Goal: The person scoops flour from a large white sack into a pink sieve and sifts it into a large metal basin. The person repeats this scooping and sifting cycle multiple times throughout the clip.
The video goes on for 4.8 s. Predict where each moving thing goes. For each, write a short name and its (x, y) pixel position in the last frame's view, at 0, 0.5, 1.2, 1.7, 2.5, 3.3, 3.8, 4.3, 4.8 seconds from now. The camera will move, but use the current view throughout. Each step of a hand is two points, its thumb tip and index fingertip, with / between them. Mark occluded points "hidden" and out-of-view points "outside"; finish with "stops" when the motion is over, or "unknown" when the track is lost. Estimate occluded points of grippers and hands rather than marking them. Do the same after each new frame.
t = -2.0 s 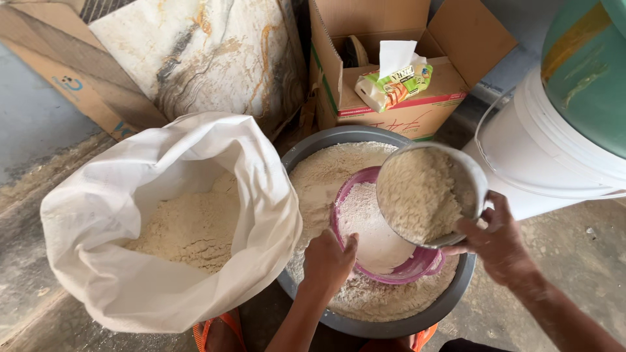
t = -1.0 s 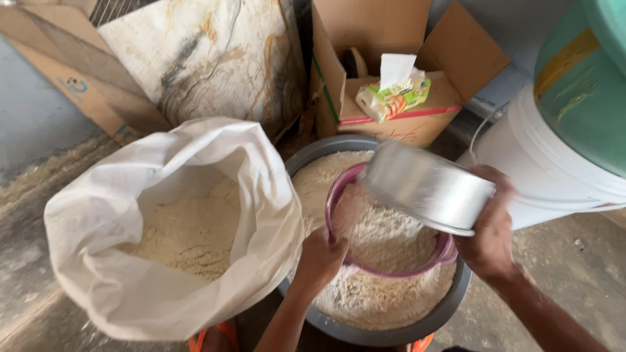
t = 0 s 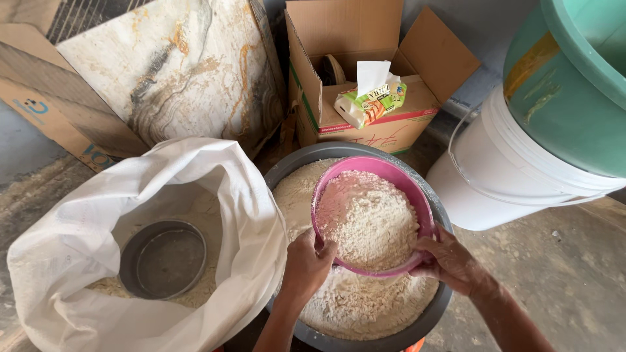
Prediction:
pink plastic sieve: (373, 216) (376, 205) (379, 205) (376, 214) (391, 208) (400, 197) (397, 198) (376, 206) (368, 204)
left hand: (332, 245)/(322, 252) (281, 227)/(306, 220) (279, 222)/(301, 215) (282, 222)/(305, 213) (284, 224)/(307, 214) (284, 222)/(311, 209) (282, 220)/(310, 206) (275, 216)/(304, 204) (276, 212)/(299, 198)
right hand: (417, 239)/(415, 229) (409, 246)/(410, 231) (417, 246)/(417, 229) (420, 250)/(422, 228) (425, 245)/(423, 229) (434, 235)/(425, 231) (435, 239)/(425, 226) (418, 240)/(422, 221) (415, 235)/(419, 211)

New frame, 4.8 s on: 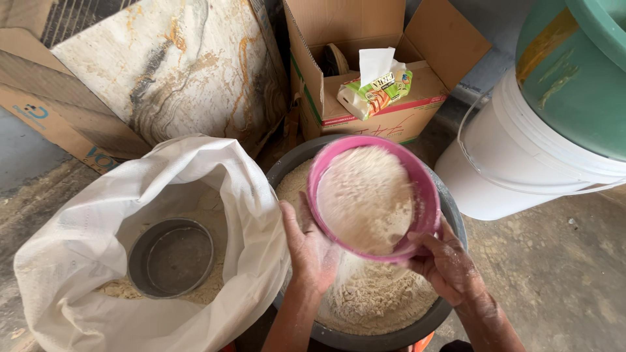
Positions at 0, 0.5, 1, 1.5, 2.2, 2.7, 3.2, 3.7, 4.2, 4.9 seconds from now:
pink plastic sieve: (374, 198) (378, 196) (383, 195) (389, 191) (383, 194) (371, 199) (378, 204) (377, 203) (376, 209) (362, 225)
left hand: (278, 211)/(302, 195) (275, 209)/(310, 192) (276, 212)/(302, 195) (276, 211)/(303, 195) (280, 212)/(304, 198) (337, 219)/(316, 193) (295, 194)/(318, 187) (317, 202)/(323, 201) (331, 223)/(323, 194) (304, 197)/(305, 192)
right hand: (422, 229)/(427, 205) (424, 228)/(425, 202) (425, 230)/(424, 214) (423, 230)/(428, 205) (424, 229)/(428, 205) (424, 232)/(420, 213) (427, 236)/(432, 208) (412, 239)/(415, 228) (344, 214)/(377, 170) (329, 251)/(312, 218)

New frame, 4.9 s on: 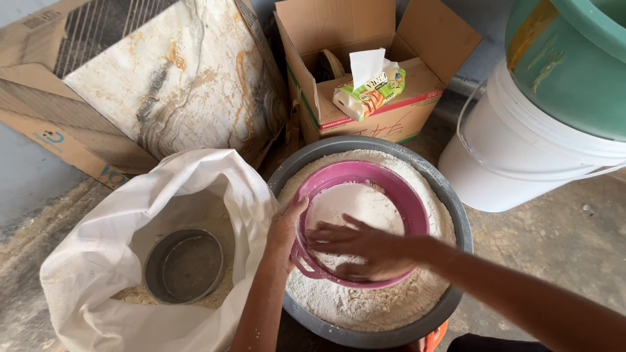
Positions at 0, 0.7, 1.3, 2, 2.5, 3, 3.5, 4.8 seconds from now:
pink plastic sieve: (362, 223) (369, 216) (364, 211) (371, 210) (371, 182) (369, 174) (357, 192) (347, 181)
large white flour sack: (164, 256) (164, 256) (164, 256) (164, 256) (164, 256) (164, 256) (164, 256) (252, 259)
left hand: (303, 199)/(306, 194) (309, 191)/(311, 184) (304, 194)/(306, 189) (312, 191)/(319, 192) (256, 174)/(286, 167) (259, 197)/(295, 179) (203, 181)/(255, 167) (195, 313)/(197, 323)
right hand: (329, 249)/(312, 218) (330, 248)/(317, 211) (333, 220)/(325, 186) (343, 251)/(329, 210) (419, 203)/(414, 191) (405, 213)/(396, 215) (386, 218)/(386, 218) (203, 226)/(215, 200)

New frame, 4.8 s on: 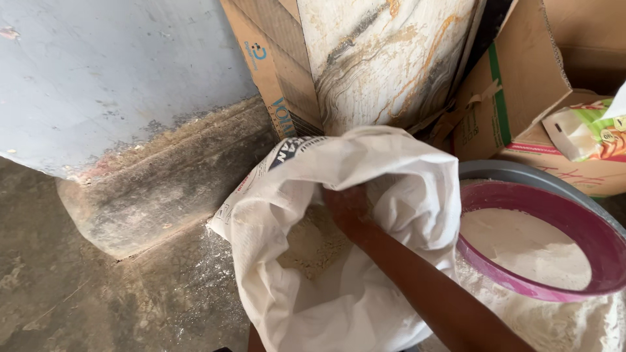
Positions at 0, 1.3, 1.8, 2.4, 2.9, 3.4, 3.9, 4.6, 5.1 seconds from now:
pink plastic sieve: (533, 241) (533, 241) (533, 241) (518, 248) (547, 273) (554, 280) (554, 275) (558, 261) (558, 264)
round metal pan: hidden (310, 229) (385, 286) outside (625, 252) outside (317, 276) (299, 270) (299, 270)
large white flour sack: (337, 240) (313, 253) (314, 308) stops
left hand: (277, 271)/(273, 279) (217, 247)/(214, 255) (91, 218)/(61, 191) (493, 254)/(473, 281) (517, 287)/(499, 306) (513, 304)/(507, 321) (493, 299)/(486, 309) (510, 300)/(499, 307) (456, 256)/(453, 238)
right hand: (321, 197)/(342, 175) (329, 239)/(329, 241) (458, 334)/(428, 314) outside outside outside (385, 280)/(373, 244) outside/(601, 313) outside/(618, 324)

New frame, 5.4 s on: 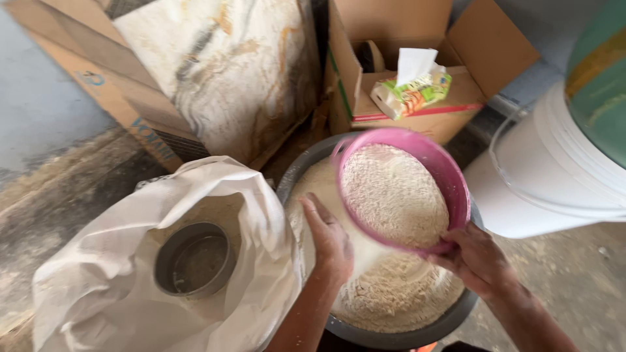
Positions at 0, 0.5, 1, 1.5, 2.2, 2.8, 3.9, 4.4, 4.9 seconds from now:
pink plastic sieve: (403, 192) (411, 193) (417, 187) (409, 193) (408, 194) (403, 193) (405, 196) (428, 184) (399, 206)
left hand: (301, 205)/(313, 195) (304, 207)/(314, 200) (305, 204)/(318, 193) (305, 204)/(317, 194) (305, 205)/(317, 196) (362, 204)/(329, 188) (311, 190)/(316, 184) (320, 187)/(322, 180) (351, 206)/(346, 174)
right hand: (444, 233)/(433, 220) (445, 243)/(443, 228) (448, 240)/(442, 225) (448, 238)/(442, 222) (449, 239)/(443, 225) (441, 234)/(434, 218) (445, 239)/(449, 212) (451, 236)/(458, 211) (464, 208)/(451, 199)

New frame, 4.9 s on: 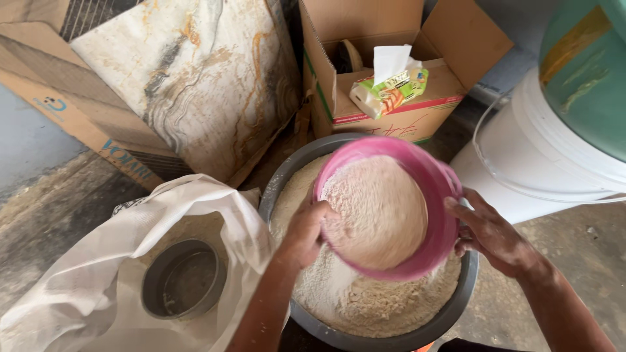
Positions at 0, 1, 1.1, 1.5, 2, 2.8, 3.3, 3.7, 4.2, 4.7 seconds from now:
pink plastic sieve: (386, 207) (398, 186) (407, 186) (391, 191) (400, 189) (402, 188) (390, 194) (386, 209) (395, 192) (386, 203)
left hand: (337, 212)/(331, 179) (298, 191)/(313, 177) (299, 192)/(315, 178) (320, 192)/(330, 176) (293, 169)/(309, 174) (290, 195)/(311, 190) (301, 190)/(313, 177) (334, 209)/(326, 179) (296, 193)/(309, 186) (329, 206)/(323, 194)
right hand: (450, 205)/(438, 195) (448, 227)/(447, 208) (451, 228)/(450, 207) (440, 232)/(440, 205) (443, 224)/(445, 195) (435, 231)/(438, 213) (429, 235)/(440, 201) (447, 221)/(444, 193) (439, 236)/(441, 209) (440, 238)/(441, 209)

